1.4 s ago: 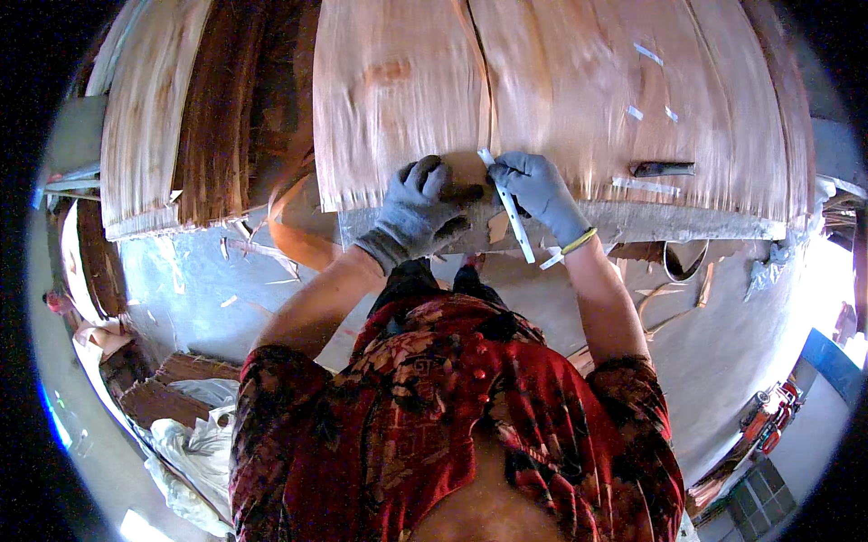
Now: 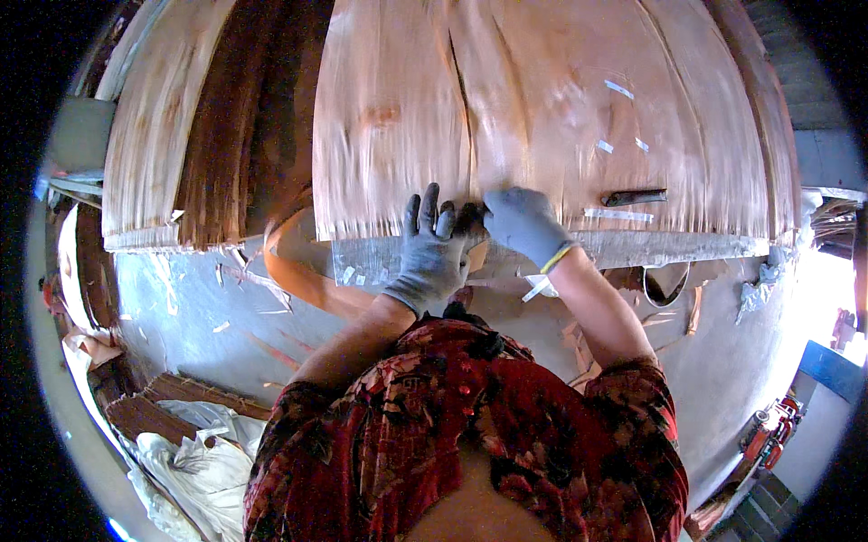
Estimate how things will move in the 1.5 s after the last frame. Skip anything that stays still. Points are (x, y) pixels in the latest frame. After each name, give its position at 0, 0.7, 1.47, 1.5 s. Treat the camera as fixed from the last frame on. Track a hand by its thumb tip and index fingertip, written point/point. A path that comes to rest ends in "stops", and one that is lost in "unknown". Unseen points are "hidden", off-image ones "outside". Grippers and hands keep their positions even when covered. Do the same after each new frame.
left hand: (463, 253)/(477, 211) (442, 218)/(448, 154) (451, 104)/(445, 54) (450, 104)/(444, 54)
right hand: (487, 212)/(495, 210) (474, 155)/(465, 158) (478, 146)/(473, 153) (480, 141)/(475, 149)

